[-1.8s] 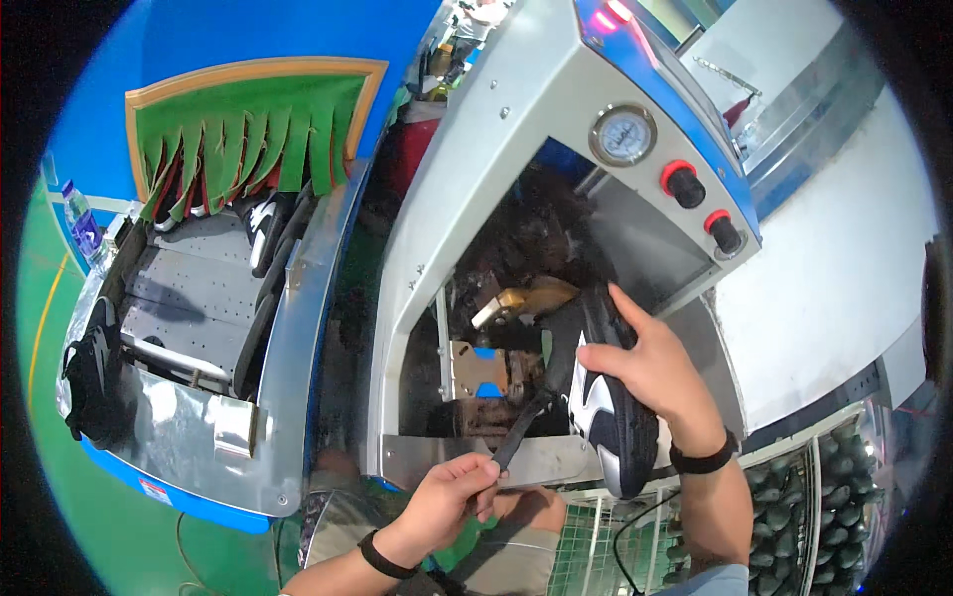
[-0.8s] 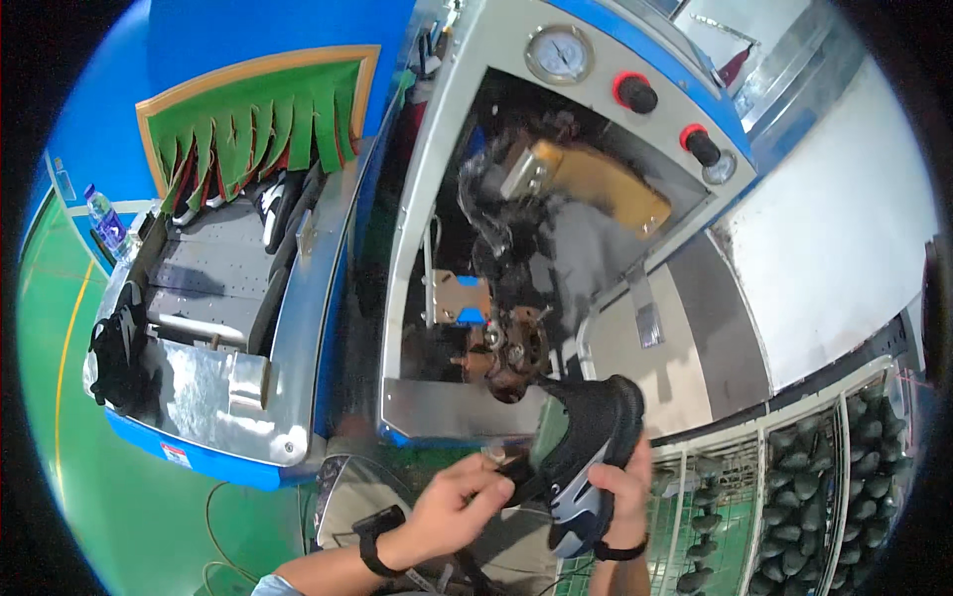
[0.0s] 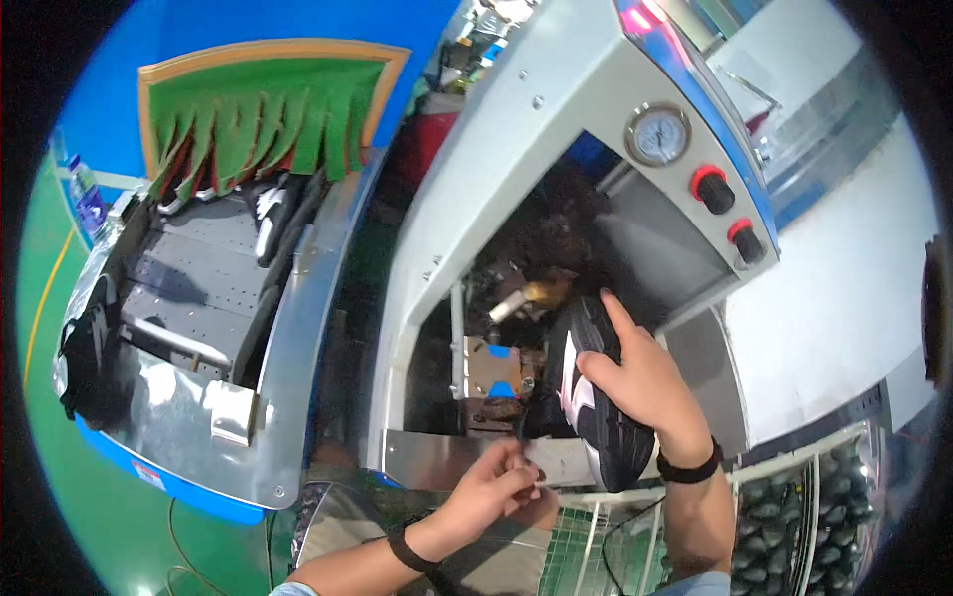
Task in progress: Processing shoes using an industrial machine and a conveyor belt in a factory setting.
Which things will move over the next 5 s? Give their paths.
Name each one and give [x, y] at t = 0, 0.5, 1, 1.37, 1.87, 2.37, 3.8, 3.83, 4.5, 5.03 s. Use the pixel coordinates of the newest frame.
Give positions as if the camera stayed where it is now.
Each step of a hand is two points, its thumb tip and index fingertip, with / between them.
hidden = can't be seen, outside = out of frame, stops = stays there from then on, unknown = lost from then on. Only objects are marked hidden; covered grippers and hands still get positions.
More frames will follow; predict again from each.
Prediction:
black and white sneaker: [599, 390] [615, 403] [554, 584] [478, 569] [517, 524] [547, 572] hidden hidden hidden hidden
green shoe last: [568, 398] [577, 330] [589, 418] [589, 416] outside outside hidden hidden hidden hidden
left hand: [532, 472]/[539, 466] [540, 534]/[540, 537] [523, 553]/[537, 558] [464, 557]/[442, 565] [490, 531]/[467, 516] outside unknown
right hand: [587, 363]/[614, 294] [610, 368]/[665, 296] [580, 589]/[596, 529] [623, 476]/[617, 408] outside outside [507, 480]/[507, 470] [505, 479]/[505, 469] [537, 522]/[536, 520] [526, 514]/[529, 512]

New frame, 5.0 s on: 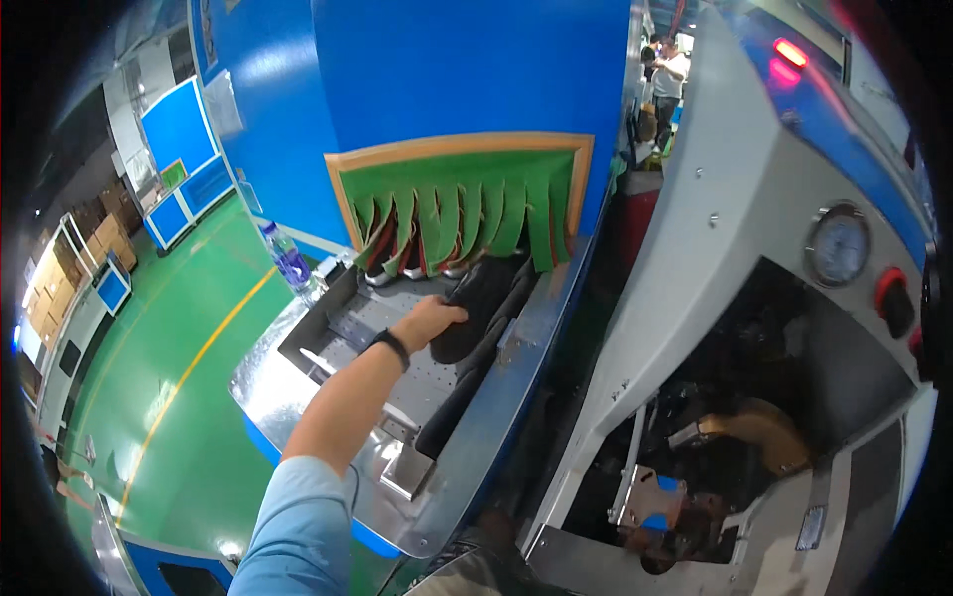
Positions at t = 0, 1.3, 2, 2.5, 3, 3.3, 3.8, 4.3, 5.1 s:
black and white sneaker: [474, 308] outside [764, 523] [776, 528] outside outside hidden hidden [273, 383]
green shoe last: hidden outside hidden hidden outside [763, 591] hidden hidden hidden
left hand: [459, 310]/[451, 307] outside outside outside outside outside [450, 595]/[463, 571] [250, 434]/[261, 398] [375, 275]/[350, 264]
right hand: outside outside [756, 489]/[799, 416] [743, 536]/[827, 449] outside [747, 575]/[738, 529] unknown

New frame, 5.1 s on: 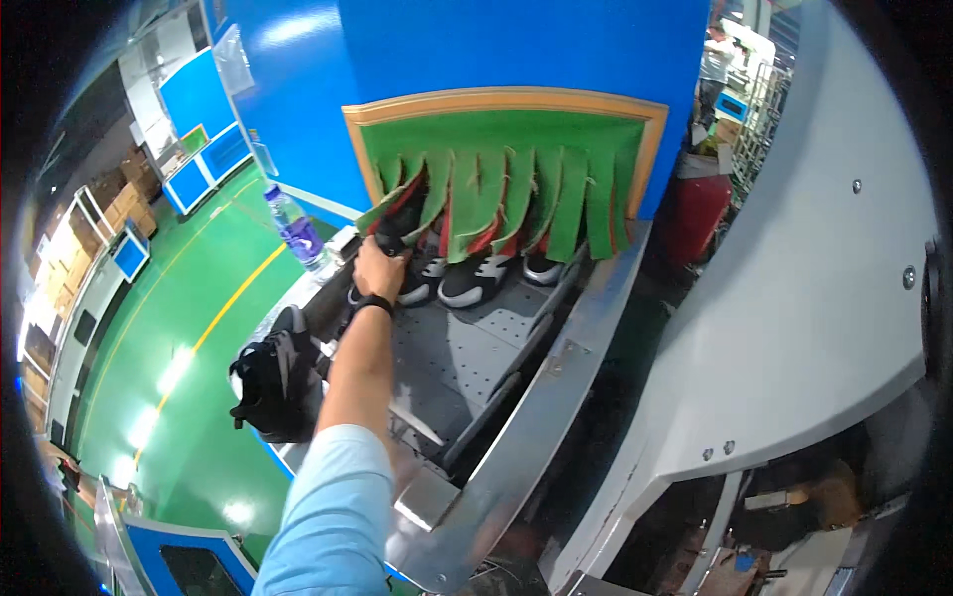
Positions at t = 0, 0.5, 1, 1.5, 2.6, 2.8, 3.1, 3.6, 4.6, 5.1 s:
black and white sneaker: [277, 375] [277, 375] [277, 375] [277, 375] [277, 375] [277, 375] [277, 375] [277, 371] [277, 362] [176, 473]
black and white sneaker: [392, 235] [403, 486] outside hidden hidden outside outside outside [321, 383] [206, 503]
green shoe last: hidden [375, 394] outside outside outside outside outside hidden hidden hidden
left hand: [403, 252]/[375, 238] [414, 502]/[418, 444] outside outside outside outside outside outside [310, 421]/[292, 403] [206, 541]/[193, 525]

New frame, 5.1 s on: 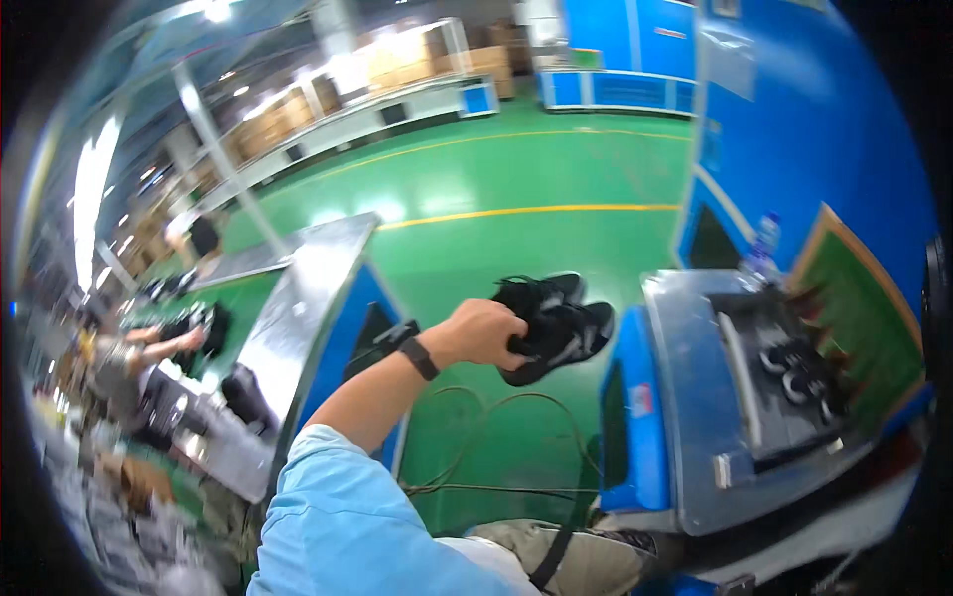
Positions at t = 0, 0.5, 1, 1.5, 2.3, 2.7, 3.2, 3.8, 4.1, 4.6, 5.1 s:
black and white sneaker: [542, 295] [229, 318] hidden hidden hidden hidden hidden hidden hidden hidden hidden
black and white sneaker: [558, 340] [218, 332] hidden hidden hidden hidden hidden hidden hidden hidden hidden
pair of black and white sneakers: [797, 372] [797, 372] [797, 372] [789, 347] [791, 350] [708, 384] [683, 377] [266, 305] [199, 356] hidden hidden
left hand: [517, 361]/[512, 339] [208, 306]/[198, 309] [699, 350]/[712, 344] [798, 375]/[794, 336] [784, 370]/[790, 337] [695, 410]/[691, 359] [670, 409]/[666, 364] [274, 315]/[256, 309] [207, 304]/[197, 311] [516, 255]/[513, 244] [827, 408]/[818, 376]

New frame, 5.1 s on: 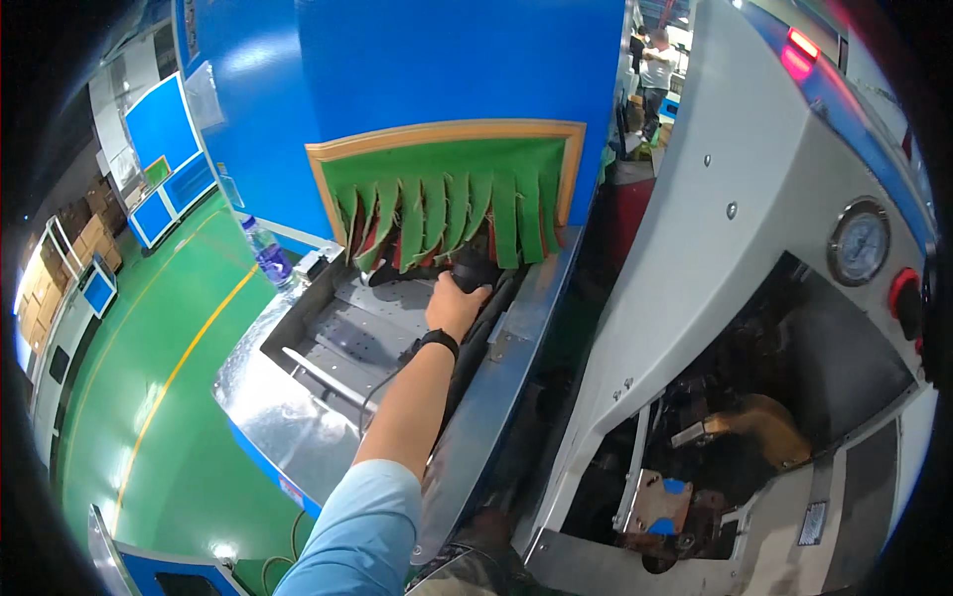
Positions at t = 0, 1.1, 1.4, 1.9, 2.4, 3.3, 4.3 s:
black and white sneaker: [471, 271] outside outside [758, 535] [763, 513] outside hidden
green shoe last: hidden outside outside hidden hidden [730, 551] hidden
left hand: [487, 288]/[454, 274] outside outside outside outside outside [328, 530]/[339, 507]
right hand: outside outside outside/[773, 587] [742, 523]/[779, 434] [754, 495]/[812, 415] [723, 584]/[725, 531] unknown

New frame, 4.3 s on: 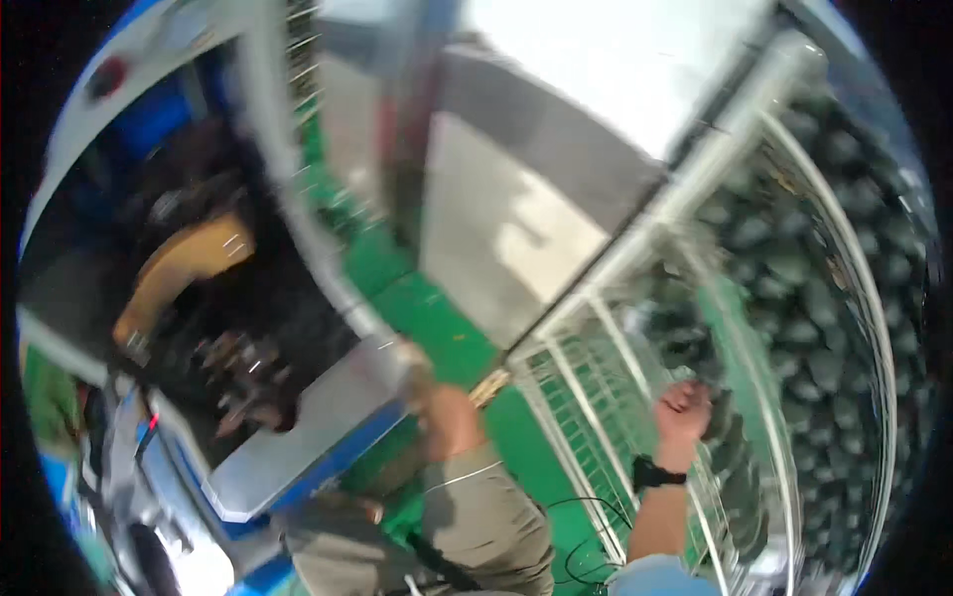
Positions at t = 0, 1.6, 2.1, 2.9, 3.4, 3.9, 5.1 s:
black and white sneaker: hidden outside hidden [96, 443] [139, 463] outside outside
green shoe last: hidden [283, 498] [279, 472] [205, 379] [173, 319] [173, 319] hidden
left hand: outside/[186, 595] outside/[324, 547] outside [244, 447]/[269, 454] [325, 495]/[349, 495] [354, 557]/[370, 539] outside
right hand: [707, 384]/[698, 387] [355, 546]/[334, 491] [364, 519]/[336, 399] [212, 334]/[179, 231] [262, 383]/[224, 266] [294, 515]/[298, 403] [718, 423]/[710, 422]

